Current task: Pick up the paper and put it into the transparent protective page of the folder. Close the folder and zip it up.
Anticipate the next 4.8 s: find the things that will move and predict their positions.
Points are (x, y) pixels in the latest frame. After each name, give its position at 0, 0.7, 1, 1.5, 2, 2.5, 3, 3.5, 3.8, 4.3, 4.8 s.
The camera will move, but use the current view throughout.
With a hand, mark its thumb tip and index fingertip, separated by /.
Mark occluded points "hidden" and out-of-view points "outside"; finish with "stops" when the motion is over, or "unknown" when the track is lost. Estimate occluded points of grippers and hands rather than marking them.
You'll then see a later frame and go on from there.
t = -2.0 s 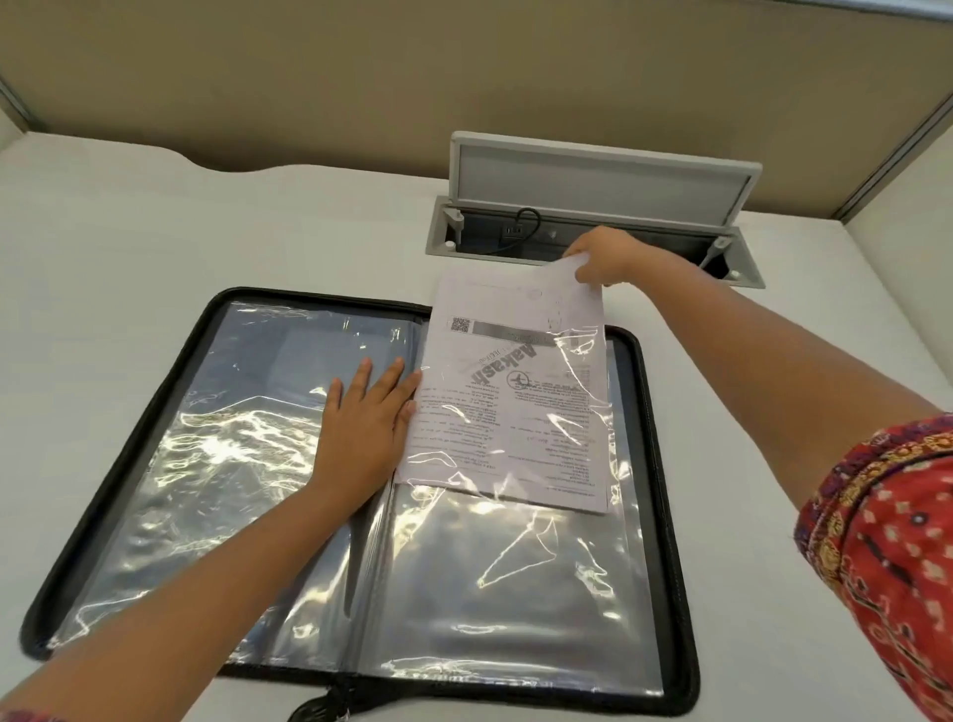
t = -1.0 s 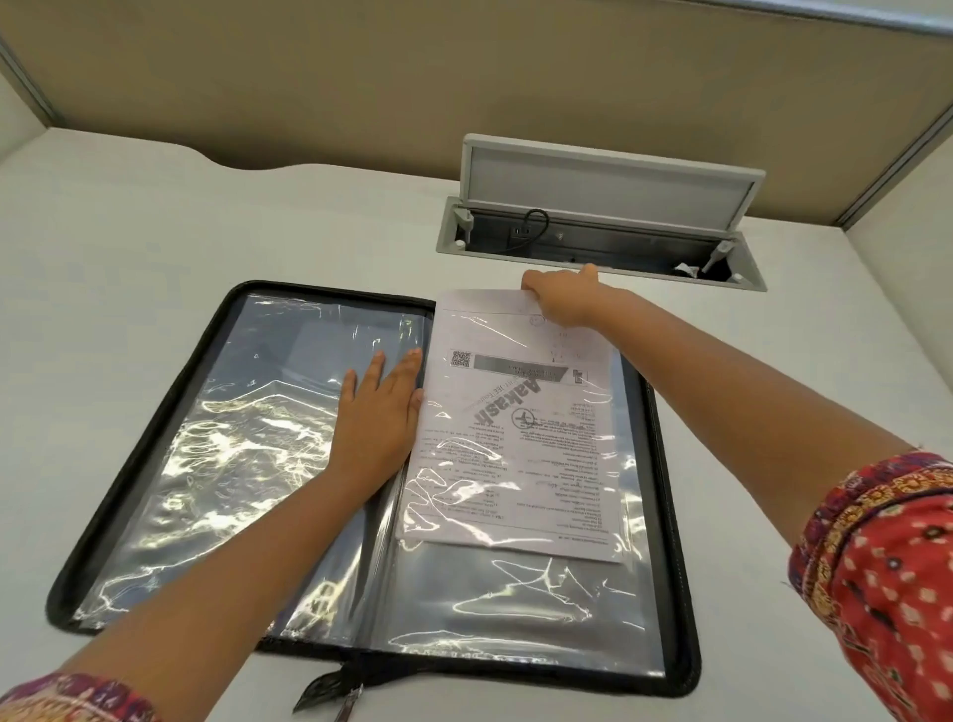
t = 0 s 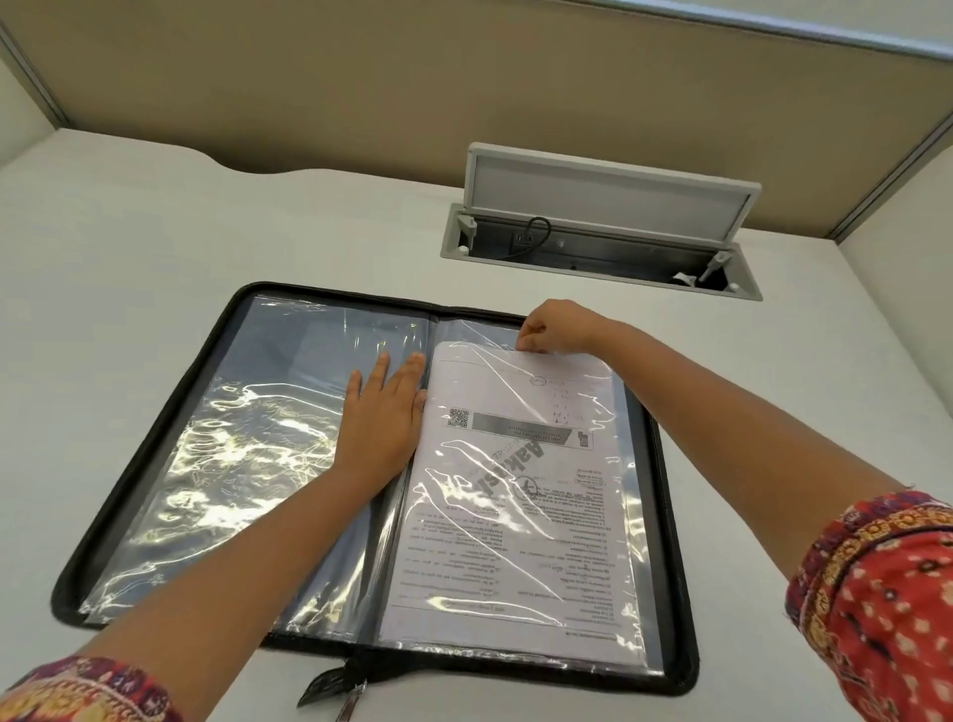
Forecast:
printed paper sheet: (517, 485) (521, 465) (521, 465) (521, 465) (521, 465) (521, 465) (521, 465) (521, 465) (521, 465) hidden hidden
maroon and black zip folder: (398, 476) (398, 476) (398, 476) (398, 476) (398, 476) (403, 477) (413, 481) (493, 480) (538, 461) (559, 483) (555, 464)
left hand: (418, 388)/(417, 353) (424, 378)/(421, 345) (396, 381)/(406, 361) (332, 454)/(329, 419) (200, 459)/(132, 424) (126, 403)/(127, 434) (83, 298)/(138, 295) (388, 466)/(387, 441) (417, 511)/(429, 485) (425, 503)/(391, 444) (423, 479)/(400, 417)
right hand: (518, 343)/(516, 347) (594, 415)/(591, 391) (599, 483)/(595, 446) (632, 481)/(621, 448) (665, 500)/(661, 462) (666, 501)/(647, 470) (665, 499)/(651, 468) (668, 500)/(654, 473) (665, 502)/(650, 475) (659, 513)/(680, 546) (724, 458)/(698, 449)

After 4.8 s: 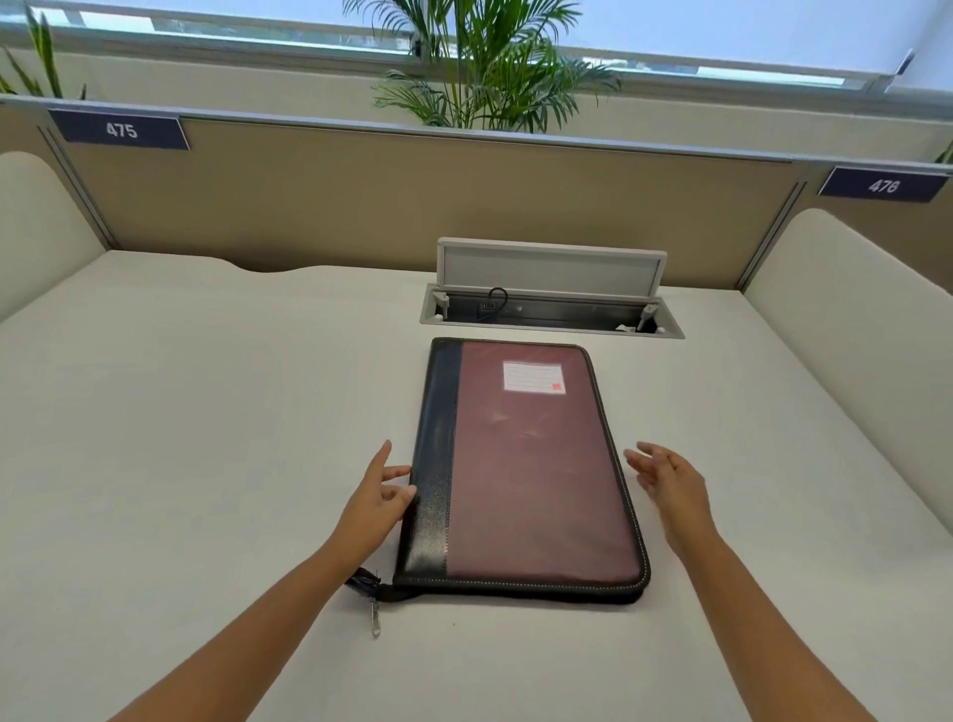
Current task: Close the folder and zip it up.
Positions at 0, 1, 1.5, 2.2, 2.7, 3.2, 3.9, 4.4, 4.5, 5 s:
maroon and black zip folder: (515, 462) (516, 460) (517, 460) (517, 459) (515, 459) (511, 456) (497, 452) (489, 488) stops
left hand: (410, 485)/(390, 438) (361, 590)/(360, 587) (359, 582)/(345, 595) (351, 581)/(346, 589) (466, 612)/(458, 530) (470, 584)/(465, 527) (473, 579)/(462, 535) (455, 487)/(425, 446) (454, 476)/(416, 434) (454, 479)/(419, 435)
right hand: (652, 450)/(634, 447) (366, 618)/(395, 597) (456, 629)/(473, 623) (654, 620)/(671, 625) (641, 591)/(643, 592) (640, 548)/(642, 552) (608, 477)/(606, 483) (600, 523)/(596, 524) (600, 517)/(598, 518) (588, 413)/(587, 417)

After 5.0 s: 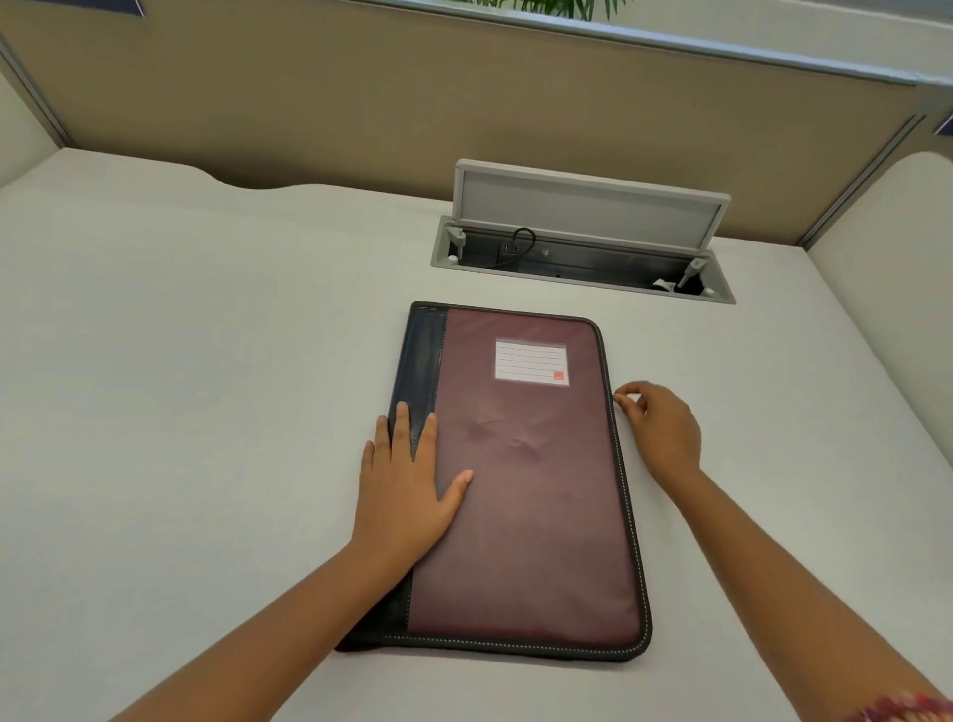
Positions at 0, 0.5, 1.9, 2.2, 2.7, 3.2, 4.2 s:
maroon and black zip folder: (503, 464) (504, 468) (503, 454) (498, 464) (501, 468) (439, 413) (422, 390)
left hand: (465, 466)/(427, 409) (475, 475)/(427, 409) (458, 457)/(424, 409) (436, 441)/(413, 403) (457, 674)/(466, 570) (380, 540)/(381, 516) (449, 522)/(430, 494)
right hand: (623, 394)/(620, 396) (603, 325)/(598, 318) (504, 341)/(510, 307) (608, 432)/(632, 409) (585, 496)/(605, 463) (530, 446)/(544, 394) (545, 511)/(567, 462)

